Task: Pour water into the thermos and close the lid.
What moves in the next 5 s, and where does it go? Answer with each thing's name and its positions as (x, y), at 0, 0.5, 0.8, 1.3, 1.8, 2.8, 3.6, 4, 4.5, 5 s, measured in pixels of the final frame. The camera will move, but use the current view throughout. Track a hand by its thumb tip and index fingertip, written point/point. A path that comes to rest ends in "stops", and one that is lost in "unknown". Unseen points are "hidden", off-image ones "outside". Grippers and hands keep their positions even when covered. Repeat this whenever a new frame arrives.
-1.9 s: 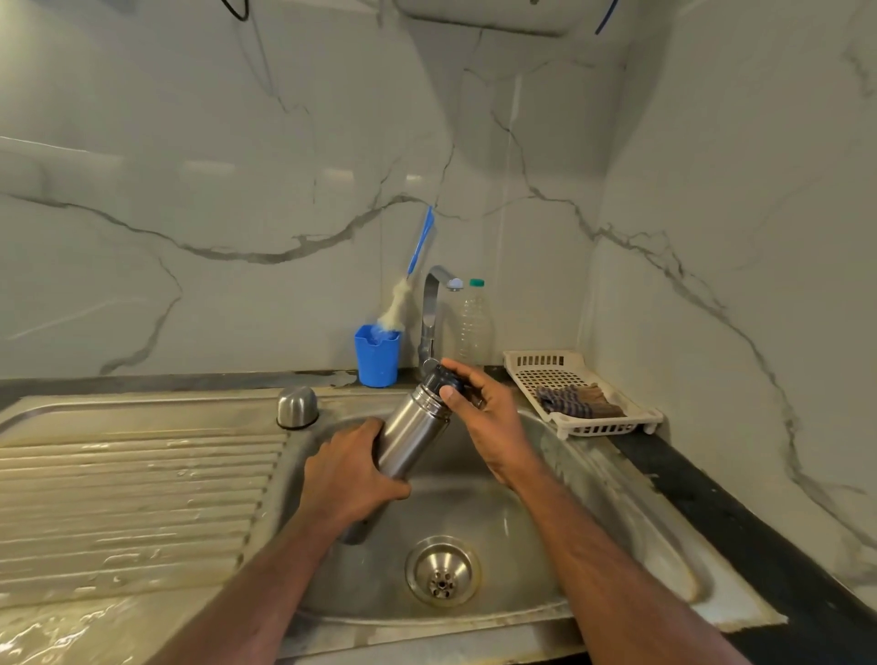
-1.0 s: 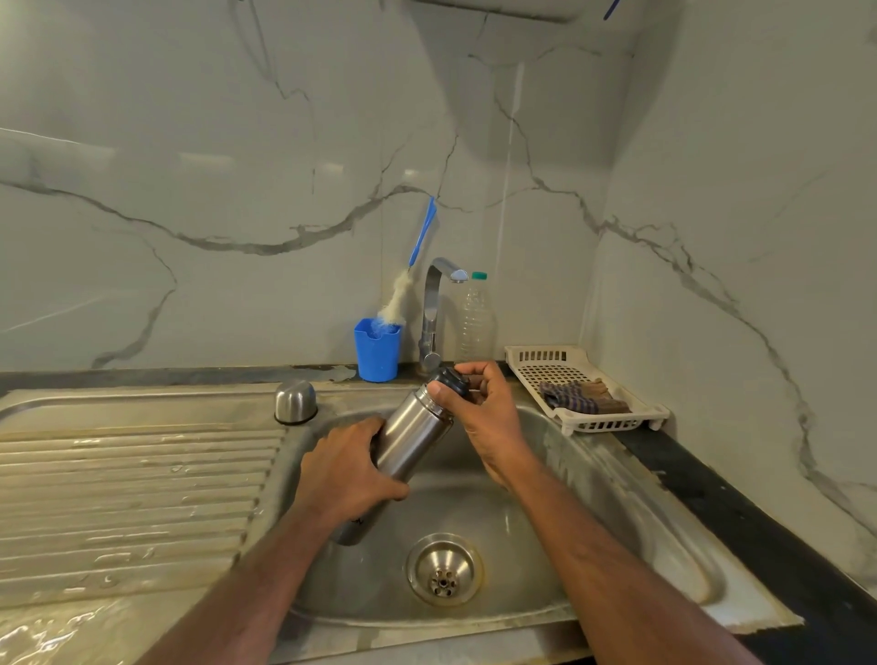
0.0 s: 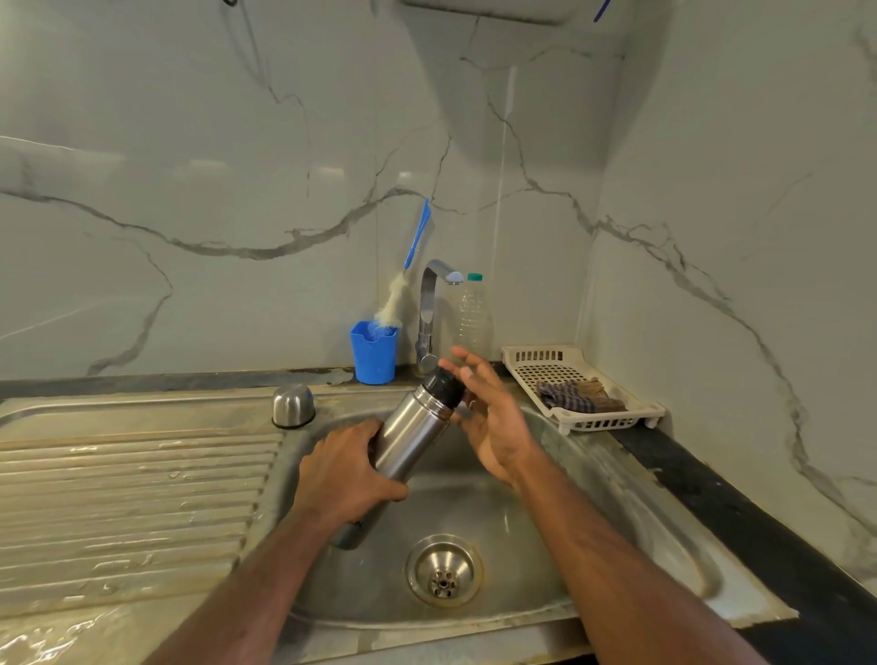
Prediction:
stainless steel thermos: (392, 463) (387, 464) (384, 465) (390, 470) (406, 481) (401, 463) (402, 472) (391, 478) (390, 459) (366, 432)
black thermos stopper: (444, 387) (442, 392) (432, 384) (438, 384) (440, 379) (438, 369) (434, 369) (429, 379) (425, 374) (396, 344)
left hand: (414, 481)/(388, 417) (407, 485)/(385, 417) (407, 484)/(382, 419) (412, 487)/(386, 426) (425, 503)/(411, 445) (436, 473)/(409, 438) (433, 473)/(418, 434) (423, 478)/(402, 433) (424, 465)/(392, 435) (403, 433)/(365, 400)
right hand: (453, 374)/(448, 358) (424, 373)/(444, 380) (438, 396)/(438, 369) (435, 395)/(440, 371) (443, 386)/(432, 357) (430, 364)/(432, 353) (429, 372)/(423, 353) (424, 376)/(420, 358) (420, 366)/(419, 353) (385, 367)/(404, 319)

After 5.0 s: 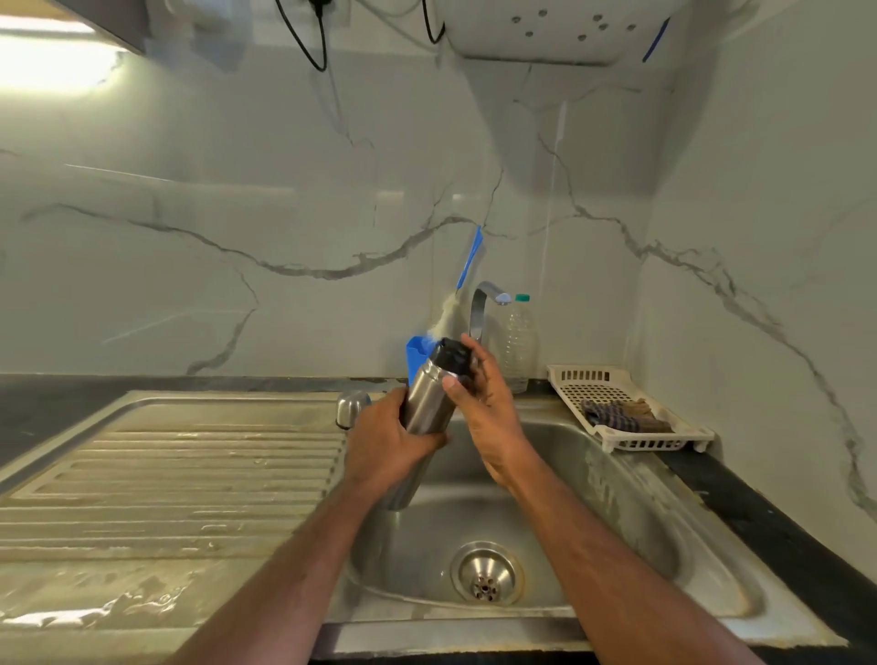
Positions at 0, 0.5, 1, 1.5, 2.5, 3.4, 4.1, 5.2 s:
stainless steel thermos: (421, 433) (263, 389) (260, 393) (370, 408) (423, 473) (421, 468) stops
black thermos stopper: (451, 357) (317, 316) (309, 320) (378, 320) hidden hidden hidden hidden
domed steel thermos lid: (352, 410) (352, 410) (349, 408) (429, 396) (455, 393) (452, 392) (454, 385) (446, 381)
left hand: (453, 437)/(421, 405) (305, 391)/(264, 350) (304, 392)/(266, 361) (404, 403)/(365, 373) (456, 471)/(422, 430) (454, 467)/(423, 431) (450, 462)/(423, 431) (453, 459)/(431, 424)
right hand: (440, 376)/(458, 335) (383, 403)/(388, 392) (335, 418)/(344, 393) (422, 399)/(430, 381) (457, 397)/(458, 369) (445, 400)/(465, 371) (427, 389)/(465, 373) (459, 390)/(475, 360)

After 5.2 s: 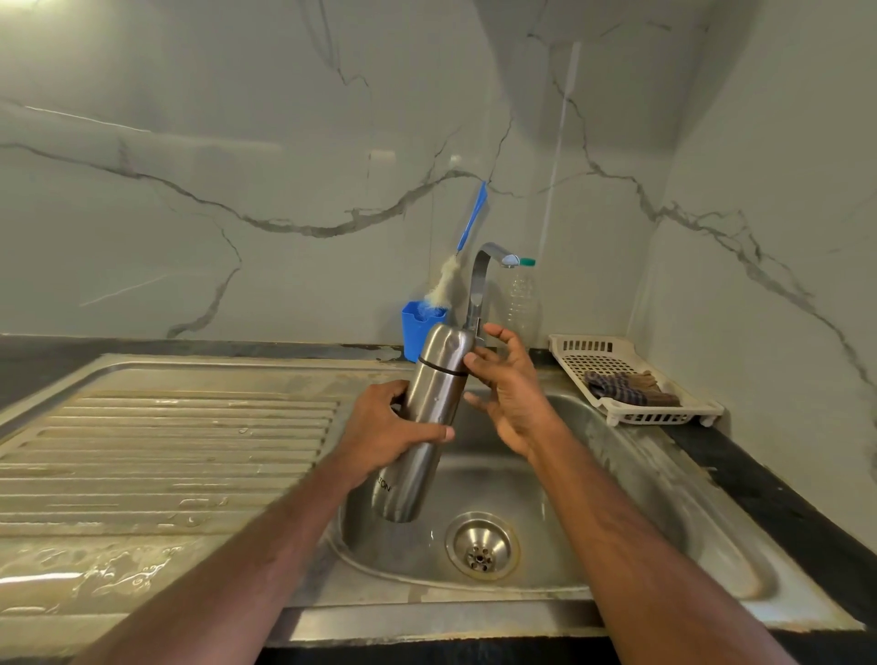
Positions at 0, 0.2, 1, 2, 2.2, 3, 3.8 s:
stainless steel thermos: (421, 435) (428, 449) (429, 436) (431, 436) (428, 434) (370, 305) (362, 304)
domed steel thermos lid: (447, 350) (457, 354) (457, 343) (456, 350) (449, 350) (364, 236) (361, 240)
left hand: (453, 433)/(429, 395) (452, 451)/(446, 405) (464, 434)/(447, 395) (457, 434)/(444, 401) (455, 433)/(437, 396) (391, 297)/(360, 280) (382, 300)/(352, 280)
right hand: (460, 359)/(478, 327) (457, 370)/(464, 315) (457, 347)/(452, 325) (446, 348)/(448, 322) (433, 350)/(439, 319) (429, 355)/(431, 352) (414, 358)/(417, 357)

